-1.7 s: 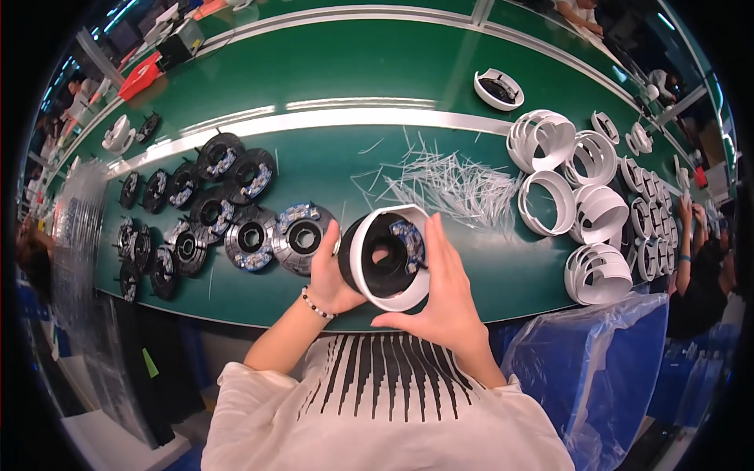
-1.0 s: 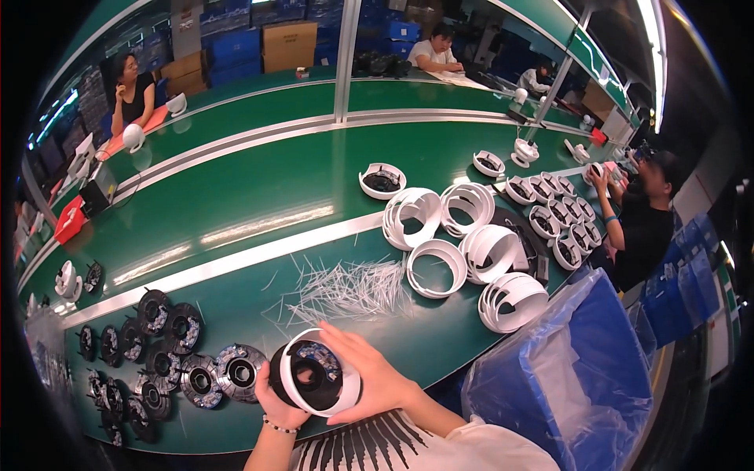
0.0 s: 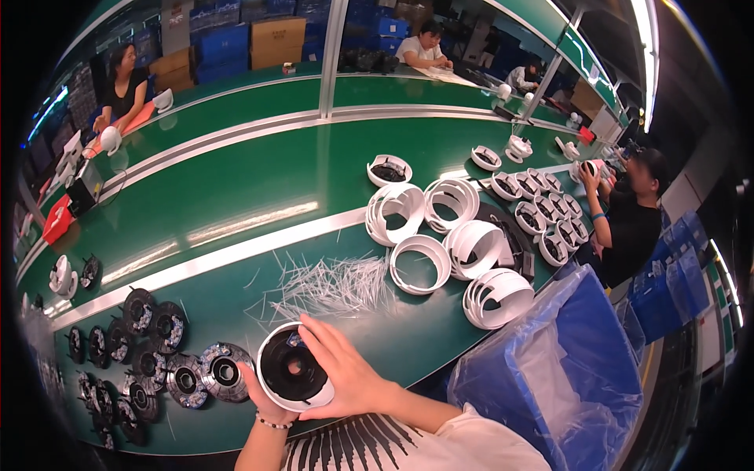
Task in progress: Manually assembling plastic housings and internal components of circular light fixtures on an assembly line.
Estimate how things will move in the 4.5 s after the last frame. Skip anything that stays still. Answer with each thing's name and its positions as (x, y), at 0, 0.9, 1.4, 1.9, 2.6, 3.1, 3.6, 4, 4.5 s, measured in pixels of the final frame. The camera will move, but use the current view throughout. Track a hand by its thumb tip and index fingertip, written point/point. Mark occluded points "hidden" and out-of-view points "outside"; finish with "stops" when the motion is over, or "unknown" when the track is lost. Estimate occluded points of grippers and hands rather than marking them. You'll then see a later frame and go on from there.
white plastic housing ring: (296, 367) (290, 347) (293, 353) (308, 319) (270, 185) (264, 213) stops
black disc with circuit board: (293, 366) (289, 345) (289, 350) (307, 316) (270, 183) (262, 214) stops
white plastic housing ring: (419, 264) (419, 264) (419, 264) (419, 264) (419, 264) (419, 264) (429, 259) (426, 308) (352, 365)
black disc with circuit board: (225, 371) (225, 371) (225, 371) (225, 371) (225, 371) (225, 371) (225, 371) (239, 346) (259, 365)
left hand: (232, 359)/(285, 330) (247, 345)/(287, 312) (254, 323)/(294, 323) (265, 293)/(296, 296) (247, 177)/(251, 184) (178, 211)/(182, 209) (220, 359)/(221, 325) (226, 342)/(231, 314) (258, 378)/(229, 351)
right hand: (305, 411)/(303, 326) (293, 390)/(310, 301) (317, 370)/(309, 353) (340, 345)/(339, 309) (414, 290)/(425, 269) (420, 295)/(426, 265) (434, 274)/(448, 267) (408, 327)/(432, 330) (345, 386)/(348, 356)

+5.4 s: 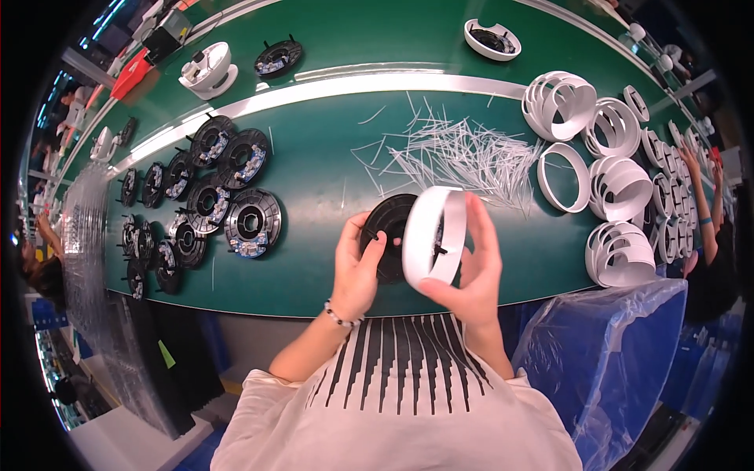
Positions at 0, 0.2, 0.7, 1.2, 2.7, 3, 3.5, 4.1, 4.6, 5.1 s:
white plastic housing ring: (435, 239) (421, 246) (419, 257) (412, 253) (521, 90) (492, 29) (588, 67) stops
black disc with circuit board: (394, 239) (402, 242) (400, 251) (410, 252) (520, 85) (493, 26) (588, 67) stops
white plastic housing ring: (563, 178) (563, 178) (563, 178) (563, 178) (563, 178) (563, 178) (562, 177) (460, 241) (442, 243) (439, 232)
black disc with circuit board: (278, 59) (278, 59) (278, 59) (278, 59) (278, 59) (278, 59) (411, 35) (438, 41) (405, 113) (366, 175)
left hand: (384, 235)/(382, 213) (371, 244)/(394, 204) (359, 214)/(405, 212) (348, 204)/(423, 208) (429, 73)/(449, 93) (452, 31)/(457, 37) (409, 20)/(405, 10) (413, 45)/(413, 40) (375, 115)/(373, 89) (346, 198)/(328, 162)
right hand: (423, 282)/(476, 196) (399, 290)/(466, 201) (401, 314)/(467, 202) (397, 306)/(448, 199) (520, 207)/(559, 179) (538, 206)/(558, 190) (547, 205)/(553, 201) (456, 295)/(451, 285) (424, 295)/(456, 219) (427, 272)/(456, 190)

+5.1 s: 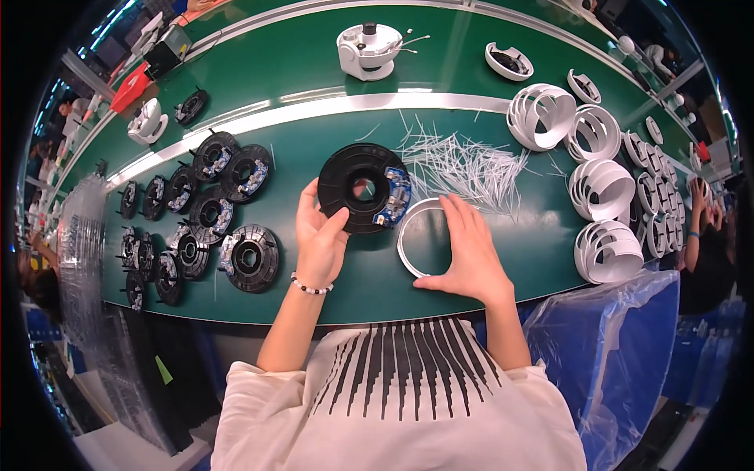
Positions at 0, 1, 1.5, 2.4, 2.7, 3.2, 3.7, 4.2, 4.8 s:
white plastic housing ring: (434, 239) (403, 245) (414, 231) (405, 231) (401, 229) (415, 222) (426, 217) (445, 223) (389, 24)
black disc with circuit board: (364, 188) (396, 246) (408, 232) (404, 228) (403, 231) (411, 222) (422, 219) (440, 241) (385, 19)
left hand: (347, 208)/(329, 176) (326, 218)/(370, 202) (335, 206)/(401, 186) (358, 196)/(414, 184) (339, 208)/(416, 198) (388, 224)/(415, 178) (376, 171)/(417, 186) (392, 194)/(427, 211) (401, 48)/(388, 49)
right hand: (424, 279)/(448, 199) (389, 311)/(401, 197) (390, 290)/(443, 187) (392, 292)/(430, 189) (399, 293)/(427, 176) (381, 265)/(450, 184) (437, 253)/(440, 213) (452, 247)/(465, 209) (533, 157)/(547, 141)

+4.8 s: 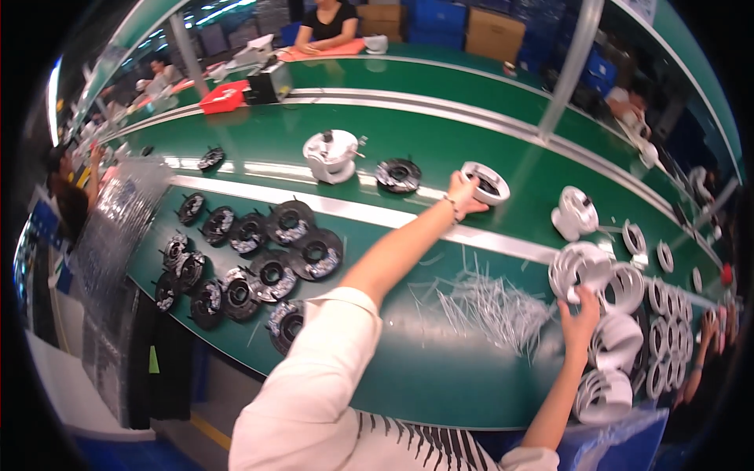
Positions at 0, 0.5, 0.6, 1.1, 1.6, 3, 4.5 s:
white plastic housing ring: (586, 271) (591, 274) (596, 264) (461, 387) (463, 382) (469, 337) (426, 353)
black disc with circuit board: (398, 175) (420, 179) (405, 179) (423, 207) (405, 334) (425, 322) (435, 356)
left hand: (478, 178)/(466, 173) (424, 175)/(419, 155) (408, 182)/(403, 168) (436, 192)/(436, 180) (404, 332)/(413, 293) (394, 318)/(408, 290) (386, 316)/(430, 318)
right hand: (562, 304)/(578, 291) (580, 299)/(583, 294) (598, 297)/(599, 293) (463, 411)/(464, 406) (444, 409)/(474, 348) (458, 373)/(506, 304) (393, 392)/(460, 329)

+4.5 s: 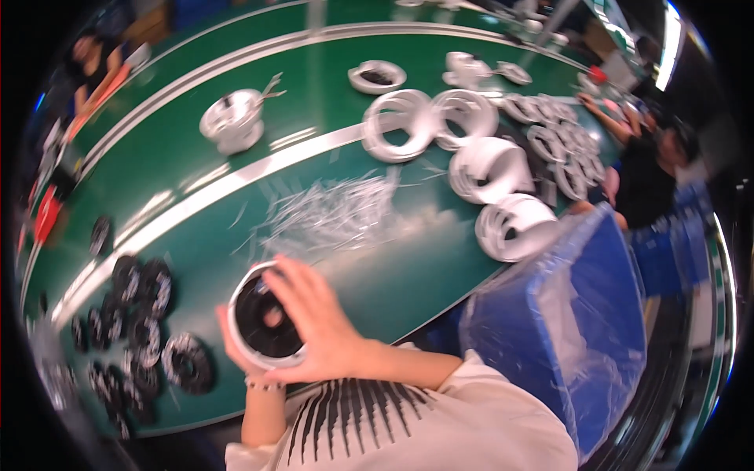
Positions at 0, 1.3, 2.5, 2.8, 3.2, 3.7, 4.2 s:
white plastic housing ring: (270, 314) (244, 323) (281, 310) (277, 314) (199, 136) (218, 150) (218, 150)
black disc with circuit board: (270, 314) (260, 312) (299, 315) (279, 304) (195, 132) (218, 150) (218, 150)
white plastic housing ring: (401, 124) (401, 124) (401, 124) (401, 124) (406, 118) (428, 120) (330, 320)
black disc with circuit board: (101, 235) (101, 235) (101, 235) (101, 235) (101, 235) (138, 183) (168, 169)
left hand: (217, 304)/(254, 276) (217, 308)/(251, 269) (261, 290)/(300, 282) (245, 281)/(292, 287) (184, 137)/(202, 136) (181, 142)/(178, 142) (170, 162)/(164, 154)
right hand: (273, 371)/(273, 271) (271, 352)/(268, 270) (305, 318)/(287, 273) (317, 316)/(298, 273) (422, 127)/(431, 112) (440, 92)/(452, 92) (360, 307)/(375, 310)

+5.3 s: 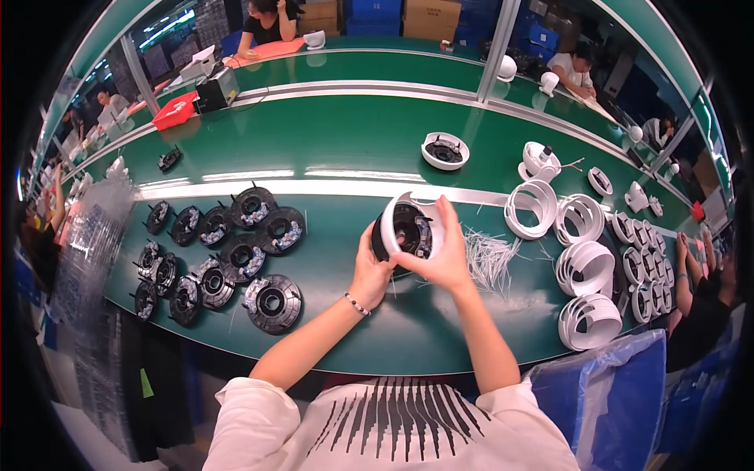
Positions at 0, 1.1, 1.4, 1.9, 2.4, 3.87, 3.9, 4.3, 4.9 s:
white plastic housing ring: (413, 228) (395, 257) (392, 260) (392, 262) (394, 270) (399, 263) (399, 264) (405, 254) (405, 248)
black disc with circuit board: (402, 233) (381, 256) (378, 254) (380, 255) (388, 261) (398, 270) (399, 270) (401, 263) (405, 260)
left hand: (399, 260)/(382, 220) (359, 233)/(392, 232) (357, 231)/(391, 231) (361, 232)/(394, 232) (349, 227)/(403, 237) (369, 243)/(395, 247) (370, 245)/(396, 248) (367, 246)/(393, 261) (391, 264)/(380, 242)
right hand: (398, 257)/(445, 198) (387, 295)/(416, 213) (386, 298)/(412, 216) (388, 304)/(409, 219) (393, 309)/(404, 222) (402, 274)/(414, 246) (401, 273)/(415, 245) (409, 266)/(424, 239) (412, 262)/(425, 234)

